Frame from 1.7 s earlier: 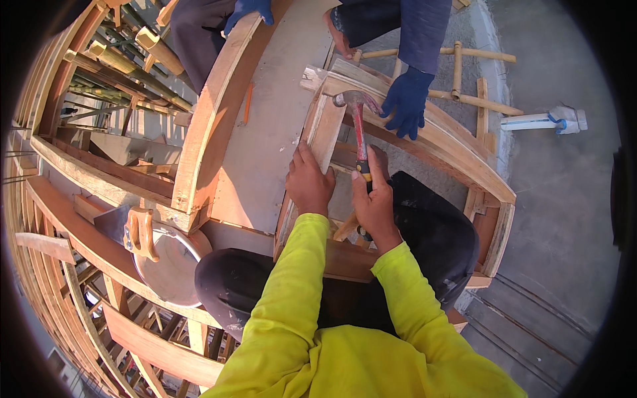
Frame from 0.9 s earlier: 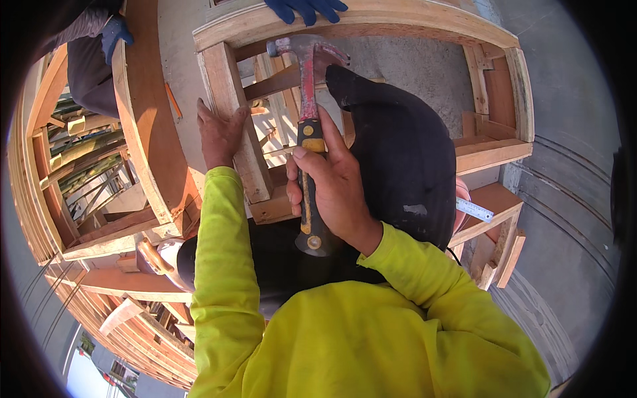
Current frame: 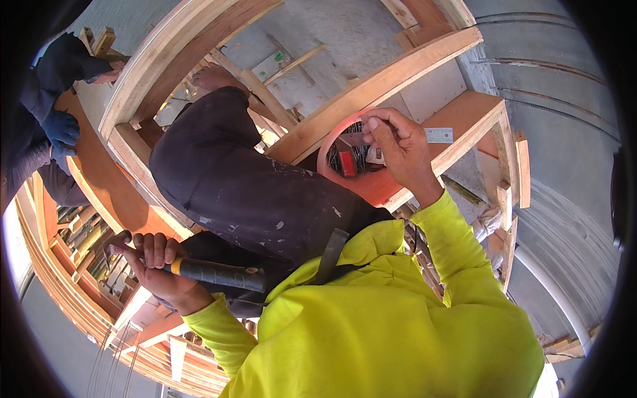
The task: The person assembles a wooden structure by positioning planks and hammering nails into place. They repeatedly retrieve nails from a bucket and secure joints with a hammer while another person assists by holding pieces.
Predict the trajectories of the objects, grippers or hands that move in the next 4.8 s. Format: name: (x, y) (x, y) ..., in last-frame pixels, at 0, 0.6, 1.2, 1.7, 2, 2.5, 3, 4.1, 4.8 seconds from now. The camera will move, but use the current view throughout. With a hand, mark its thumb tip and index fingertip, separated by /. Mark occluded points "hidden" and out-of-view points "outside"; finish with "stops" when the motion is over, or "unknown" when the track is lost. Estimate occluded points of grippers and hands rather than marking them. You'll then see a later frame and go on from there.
claw hammer with red shaft and black-yellow grip: (179, 266) (177, 282) (161, 187) (183, 227) (192, 194) (199, 136) (205, 112) (201, 134) (210, 128)
small steel nail: hidden hidden hidden hidden hidden (158, 221) (184, 141) (193, 144) hidden
left hand: (120, 249)/(137, 245) (160, 278)/(160, 266) (206, 263)/(204, 261) (209, 254)/(209, 253) (207, 272)/(206, 271) (146, 232)/(144, 228) (185, 143)/(186, 140) (176, 141)/(177, 140) (174, 138)/(175, 138)
right hand: (365, 131)/(359, 124) (263, 239)/(233, 191) (206, 223)/(203, 186) (219, 255)/(219, 217) (219, 232)/(218, 207) (188, 163)/(196, 166) (190, 131)/(195, 132) (196, 139)/(201, 150) (198, 136)/(204, 143)

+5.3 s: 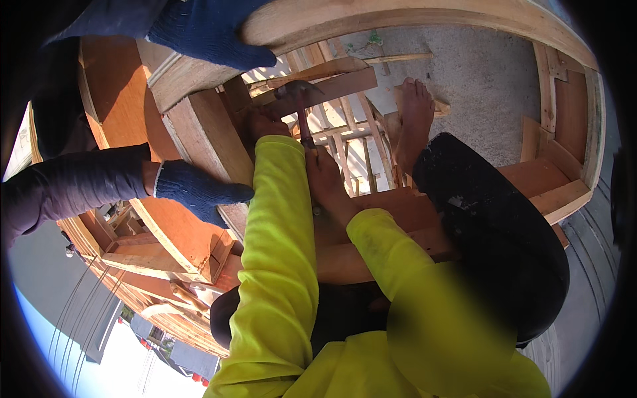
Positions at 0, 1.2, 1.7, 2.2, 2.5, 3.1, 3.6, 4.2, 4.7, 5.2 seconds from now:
claw hammer with red shaft and black-yellow grip: (308, 142) (325, 133) (288, 149) (345, 112) (326, 104) (279, 150) (326, 117) (411, 132) (404, 187) (410, 212)
left hand: (251, 106)/(254, 105) (244, 199)/(199, 217) (245, 194)/(201, 218) (243, 196)/(201, 218) (242, 190)/(199, 213) (240, 201)/(201, 218) (248, 199)/(202, 221) (184, 351)/(181, 343) (247, 258)/(242, 256) (236, 267)/(235, 268)
right hand: (303, 150)/(307, 156) (305, 135)/(299, 143) (284, 144)/(287, 155) (336, 108)/(322, 122) (316, 102)/(308, 117) (275, 146)/(277, 161) (315, 114)/(305, 129) (398, 120)/(400, 134) (406, 204)/(399, 204) (394, 212)/(397, 215)

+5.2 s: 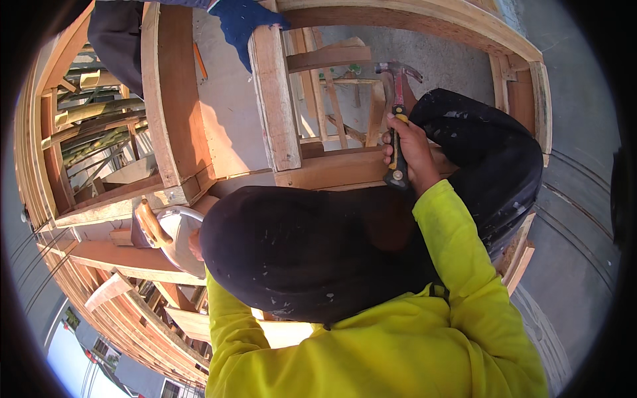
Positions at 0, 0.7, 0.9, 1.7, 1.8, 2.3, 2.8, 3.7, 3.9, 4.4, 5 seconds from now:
claw hammer with red shaft and black-yellow grip: (399, 117) (362, 115) (356, 112) (322, 147) (321, 147) (314, 143) (332, 143) (338, 128) (336, 129) (335, 139) (319, 144)
small steel nail: hidden (260, 86) (361, 55) (260, 96) (257, 96) (257, 105) (309, 135) hidden hidden hidden hidden
left hand: (202, 230)/(200, 233) (263, 84)/(267, 96) (359, 54)/(358, 57) (262, 97)/(263, 99) (258, 98)/(260, 100) (257, 107)/(259, 105) (309, 136)/(311, 131) (311, 139)/(317, 143) (301, 144)/(301, 154) (284, 160)/(289, 161) (290, 165)/(288, 167)
right hand: (388, 114)/(388, 125) (352, 116)/(350, 124) (348, 116)/(346, 117) (313, 152)/(313, 150) (310, 153)/(311, 151) (299, 141)/(302, 139) (315, 145)/(326, 145) (323, 129)/(339, 128) (326, 129)/(328, 132) (330, 140)/(330, 147) (327, 149)/(325, 151)

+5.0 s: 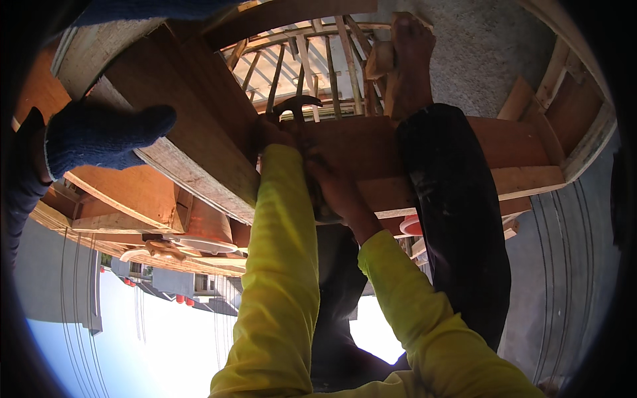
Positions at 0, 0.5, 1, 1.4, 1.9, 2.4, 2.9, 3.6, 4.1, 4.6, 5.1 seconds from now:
claw hammer with red shaft and black-yellow grip: (304, 147) (314, 137) (300, 152) (308, 151) (332, 151) (284, 157) (344, 134) (353, 133) (283, 163) (309, 151) (360, 78)
left hand: (277, 118)/(276, 118) (276, 112)/(277, 113) (283, 118)/(276, 116) (222, 183)/(183, 179) (219, 167)/(194, 162) (217, 169)/(194, 160) (222, 176)/(195, 166) (222, 169)/(196, 162) (222, 171)/(196, 164) (235, 162)/(206, 155) (245, 135)/(213, 143)
right hand: (312, 163)/(311, 151) (308, 160)/(308, 146) (301, 169)/(301, 154) (296, 160)/(302, 147) (293, 167)/(304, 155) (278, 170)/(285, 150) (288, 167)/(313, 147) (311, 151)/(319, 138) (292, 154)/(300, 136) (296, 167)/(297, 159) (337, 90)/(332, 93)

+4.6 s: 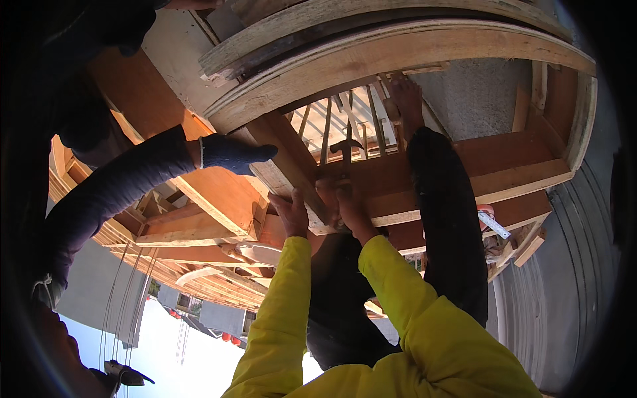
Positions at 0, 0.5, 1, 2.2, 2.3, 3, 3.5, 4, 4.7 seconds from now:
claw hammer with red shaft and black-yellow grip: (344, 179) (360, 129) (363, 153) (316, 296) (319, 298) (325, 287) (360, 304) (365, 314) outside
long steel nail: hidden hidden hidden hidden hidden hidden (396, 307) (370, 328) (192, 97)
left hand: (297, 189)/(276, 186) (303, 169)/(283, 176) (302, 161)/(281, 164) (303, 297)/(306, 289) (306, 300)/(309, 290) (315, 286)/(315, 274) (368, 305)/(371, 302) (345, 331)/(358, 325) (175, 98)/(183, 95)
right hand: (337, 189)/(337, 185) (349, 138)/(349, 140) (343, 158)/(346, 155) (443, 189)/(442, 185) (442, 191)/(442, 187) (451, 201)/(453, 198) (393, 312)/(397, 307) (373, 308)/(368, 292) (425, 15)/outside

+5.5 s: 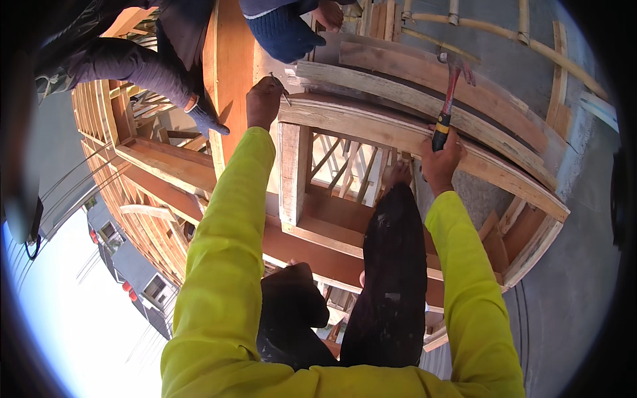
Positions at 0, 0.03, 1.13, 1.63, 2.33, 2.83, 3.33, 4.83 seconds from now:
claw hammer with red shaft and black-yellow grip: (444, 119) (442, 122) (420, 119) (350, 73) (355, 50) (349, 72) (361, 59) (343, 68)
long steel nail: (282, 91) (280, 93) (306, 86) (307, 87) (313, 84) (314, 83) (315, 83) (314, 91)
left hand: (279, 88)/(279, 89) (277, 89)/(278, 90) (307, 81)/(306, 82) (307, 83)/(305, 84) (313, 83)/(311, 83) (311, 86)/(310, 84) (311, 87)/(311, 85) (281, 101)/(286, 97)
right hand: (427, 141)/(439, 124) (427, 142)/(438, 125) (409, 145)/(416, 126) (346, 94)/(361, 70) (349, 73)/(361, 54) (348, 84)/(358, 64) (356, 74)/(369, 60) (344, 69)/(356, 54)

